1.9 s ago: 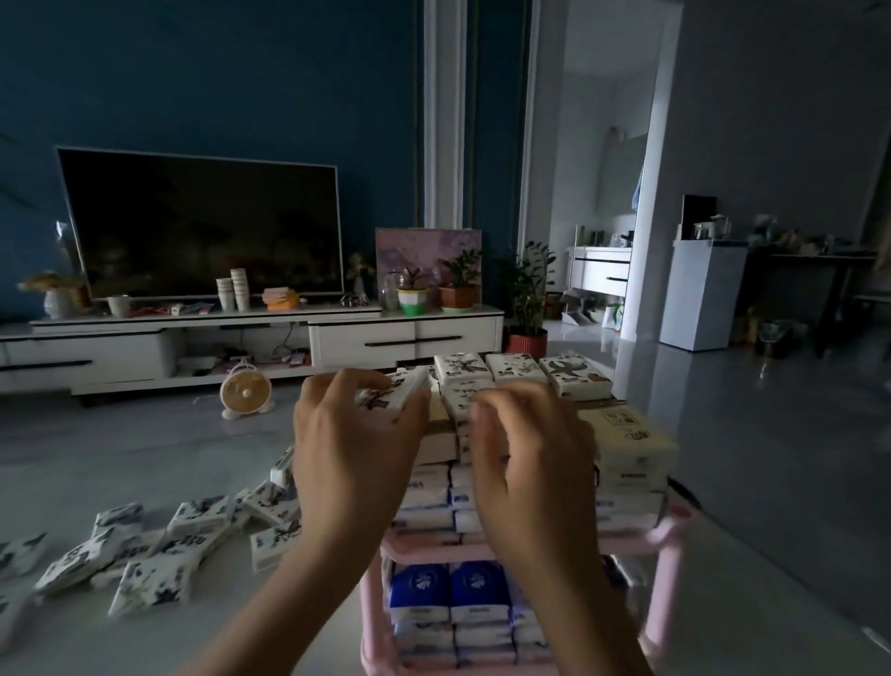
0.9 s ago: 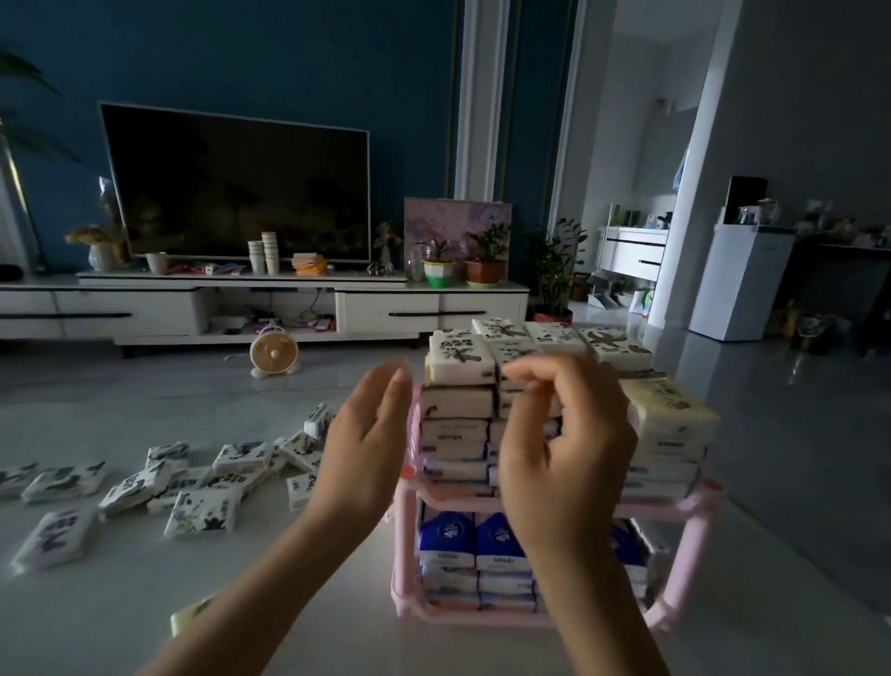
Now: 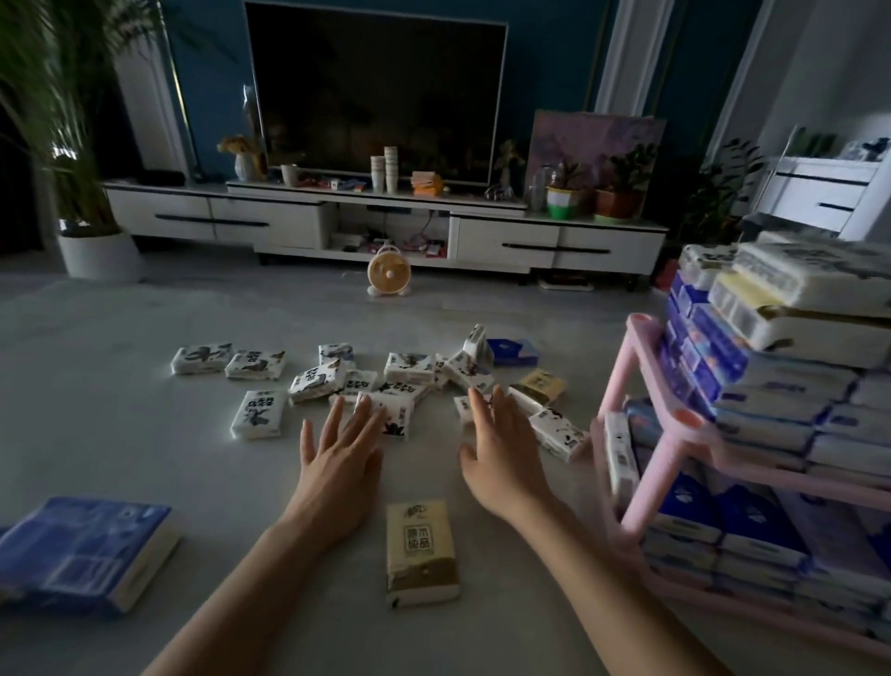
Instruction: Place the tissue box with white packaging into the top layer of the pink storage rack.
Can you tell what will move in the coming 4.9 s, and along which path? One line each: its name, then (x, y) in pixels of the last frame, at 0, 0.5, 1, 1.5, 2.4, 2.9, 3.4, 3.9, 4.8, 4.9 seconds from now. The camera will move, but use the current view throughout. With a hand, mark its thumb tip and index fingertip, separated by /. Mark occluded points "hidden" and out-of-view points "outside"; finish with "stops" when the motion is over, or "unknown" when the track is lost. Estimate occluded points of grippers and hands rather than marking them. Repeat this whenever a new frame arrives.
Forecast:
white floral tissue pack: (386, 414) (385, 445) (557, 349) outside outside stops
white floral tissue pack: (466, 408) (467, 455) (698, 490) outside outside outside outside stops
white floral tissue pack: (401, 390) (401, 390) (401, 390) (401, 390) (401, 390) (401, 390) (401, 390) (401, 390) (351, 427) (363, 435)
white floral tissue pack: (409, 367) (409, 367) (409, 367) (409, 367) (409, 367) (409, 367) (409, 367) (409, 367) (393, 408) (398, 428)
left hand: (378, 436)/(381, 387) (396, 466)/(378, 429) (612, 409)/(576, 323) outside (890, 185)/(803, 192) outside/(789, 205) (525, 374)/(542, 383) (352, 458)/(367, 434) (346, 442)/(354, 410) (381, 458)/(364, 402)
right hand: (462, 430)/(474, 373) (463, 483)/(458, 448) (672, 542)/(695, 455) outside outside outside/(889, 265) (798, 443)/(733, 396) (444, 444)/(439, 403) (372, 431)/(391, 403) (376, 462)/(386, 424)

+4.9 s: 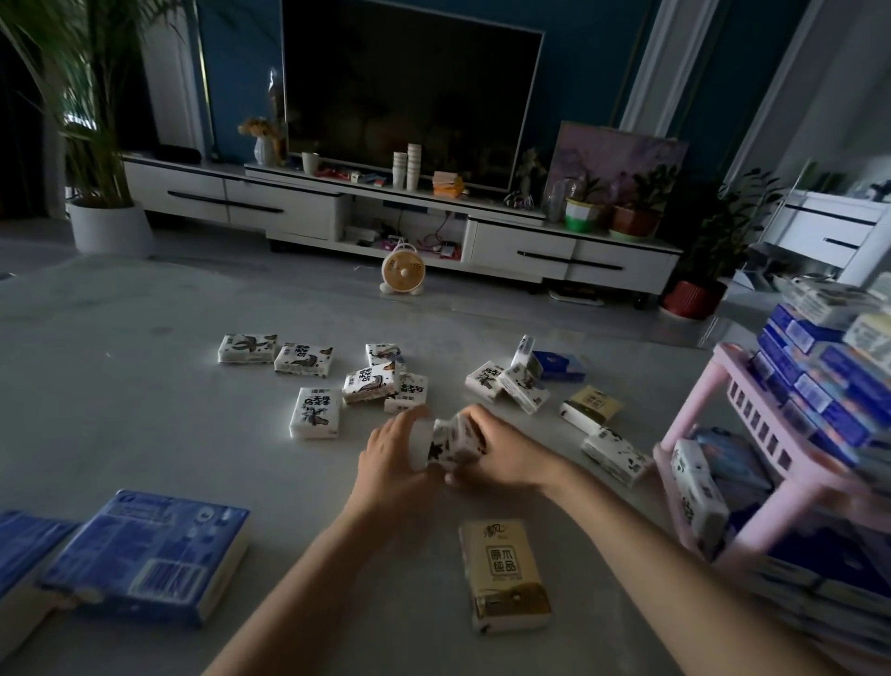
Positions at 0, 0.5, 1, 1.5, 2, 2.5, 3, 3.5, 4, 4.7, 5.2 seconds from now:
white floral tissue pack: (429, 443) (433, 444) (731, 276) (885, 238) (857, 274) outside outside hidden hidden hidden hidden
white floral tissue pack: (462, 438) (579, 442) outside outside outside outside outside stops
white floral tissue pack: (406, 392) (406, 392) (406, 392) (406, 392) (406, 392) (406, 392) (406, 392) (406, 392) (406, 392) (406, 392) (429, 429)
left hand: (455, 471)/(430, 409) (443, 490)/(418, 410) (791, 340)/(696, 268) outside/(834, 227) (857, 225)/(866, 276) outside outside (885, 228)/outside (877, 207)/(801, 304) (428, 478)/(459, 457) (349, 423)/(361, 400)
right hand: (442, 472)/(450, 433) (536, 409)/(546, 426) outside outside outside outside outside outside outside (563, 504)/(536, 480) (367, 389)/(377, 347)

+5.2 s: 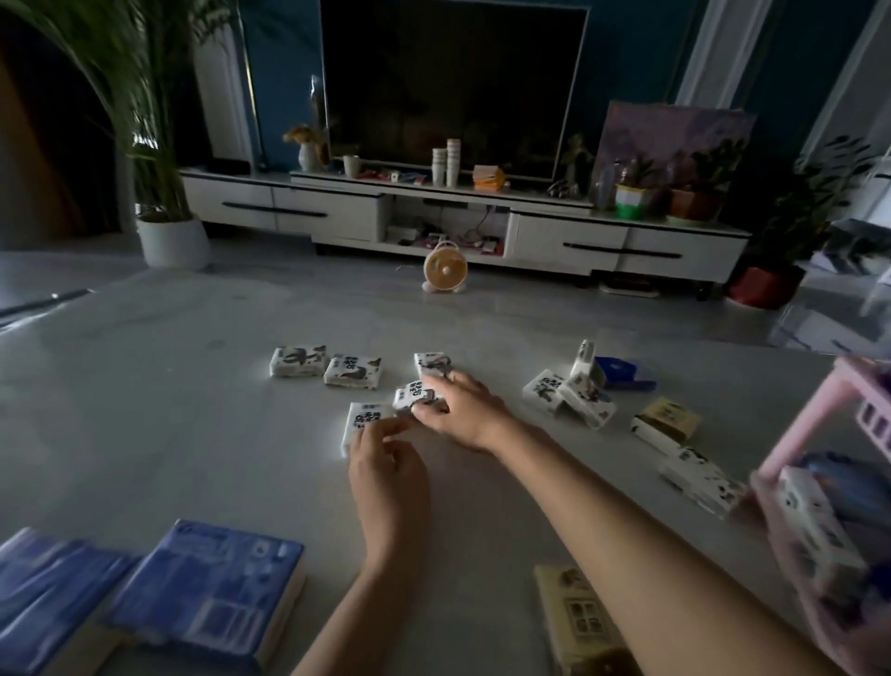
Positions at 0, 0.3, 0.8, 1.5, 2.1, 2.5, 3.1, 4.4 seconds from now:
white floral tissue pack: (415, 396) (461, 467) (491, 491) hidden outside outside stops
white floral tissue pack: (492, 454) (497, 481) (604, 511) hidden outside outside outside outside
white floral tissue pack: (363, 424) (363, 424) (363, 424) (363, 424) (363, 424) (363, 424) (363, 424) (396, 434)
left hand: (396, 446)/(408, 421) (481, 450)/(468, 424) (523, 523)/(500, 441) unknown
right hand: (413, 406)/(421, 361) (461, 496)/(456, 429) (594, 567)/(586, 454) unknown

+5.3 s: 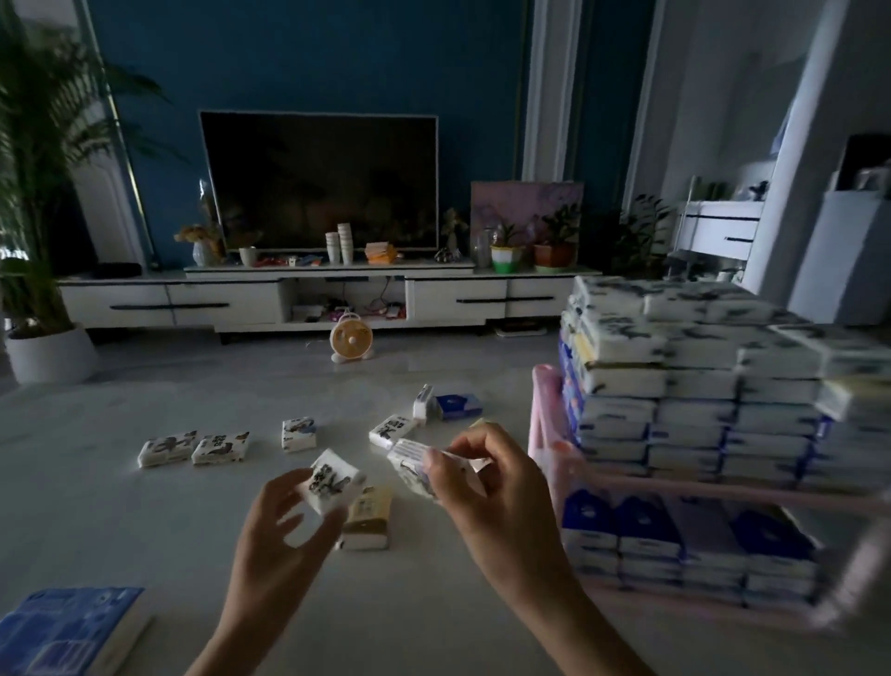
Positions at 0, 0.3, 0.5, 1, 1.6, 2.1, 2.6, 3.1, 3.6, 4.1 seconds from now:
white floral tissue pack: (331, 482) (509, 365) (553, 303) (677, 302) (650, 302) (634, 305) stops
white floral tissue pack: (429, 471) (543, 404) (646, 323) (751, 309) (723, 312) stops
white floral tissue pack: (499, 469) (499, 469) (499, 469) (499, 469) (499, 469) (499, 469) (499, 469) (493, 467) (387, 515) (382, 508)
gold tissue pack: (366, 517) (366, 517) (366, 517) hidden hidden hidden (372, 504) (264, 510) stops
left hand: (367, 516)/(326, 468) (545, 456)/(481, 373) (581, 362)/(527, 307) (668, 333)/(678, 278) (656, 329)/(661, 278) (659, 365)/(619, 285) (435, 549)/(438, 543) (352, 508)/(355, 495) (374, 505)/(373, 478) (408, 519)/(402, 510)
right hand: (430, 457)/(441, 462) (573, 377)/(537, 346) (681, 349)/(665, 290) (748, 342)/(754, 295) (726, 346)/(728, 285) (743, 328)/(763, 266) (466, 545)/(443, 495) (463, 501)/(486, 474) (397, 539)/(392, 503) (386, 441)/(389, 406)

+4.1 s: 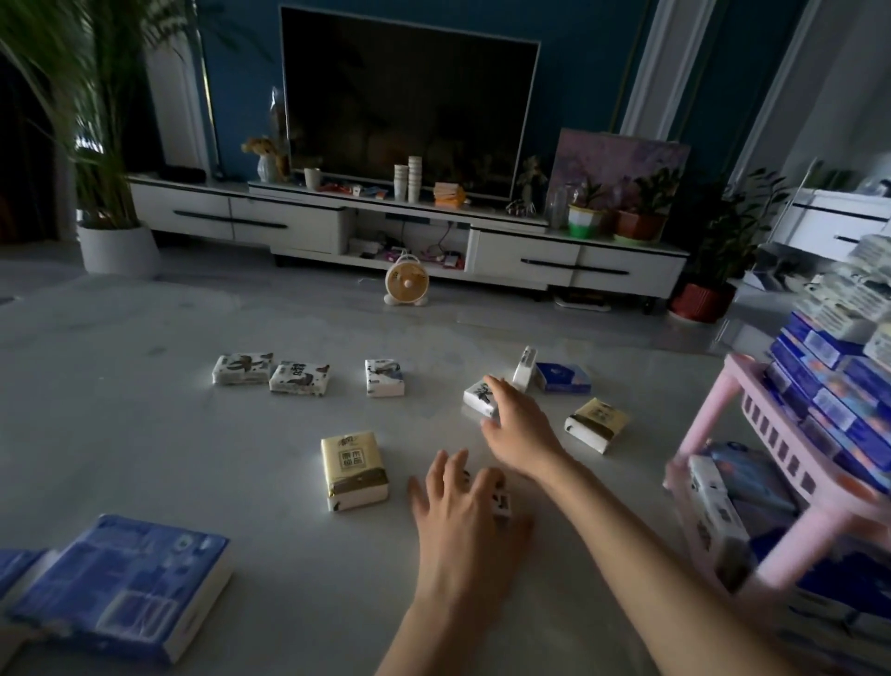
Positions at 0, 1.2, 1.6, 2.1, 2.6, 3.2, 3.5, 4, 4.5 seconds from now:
white floral tissue pack: (487, 495) hidden (529, 589) outside outside outside outside outside outside
white floral tissue pack: (483, 397) (505, 488) (604, 555) outside outside outside outside outside outside
left hand: (528, 520)/(506, 500) (496, 514)/(495, 455) (569, 662)/(521, 515) outside/(771, 631) unknown
right hand: (482, 411)/(486, 370) (498, 483)/(485, 461) (562, 649)/(550, 528) outside unknown

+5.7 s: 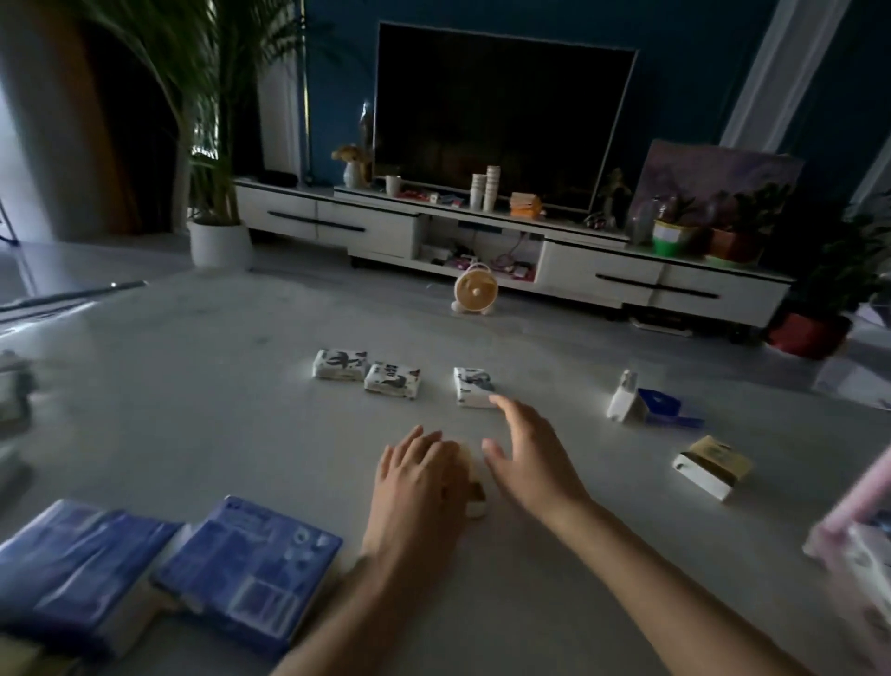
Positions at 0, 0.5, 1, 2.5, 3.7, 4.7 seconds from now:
white floral tissue pack: (393, 379) (399, 383) (594, 570) hidden hidden outside
white floral tissue pack: (475, 386) (478, 390) (707, 599) hidden hidden outside
left hand: (460, 466)/(459, 446) (410, 431)/(413, 434) (555, 544)/(551, 523) unknown
right hand: (482, 433)/(488, 383) (387, 387)/(409, 371) (579, 594)/(603, 590) unknown

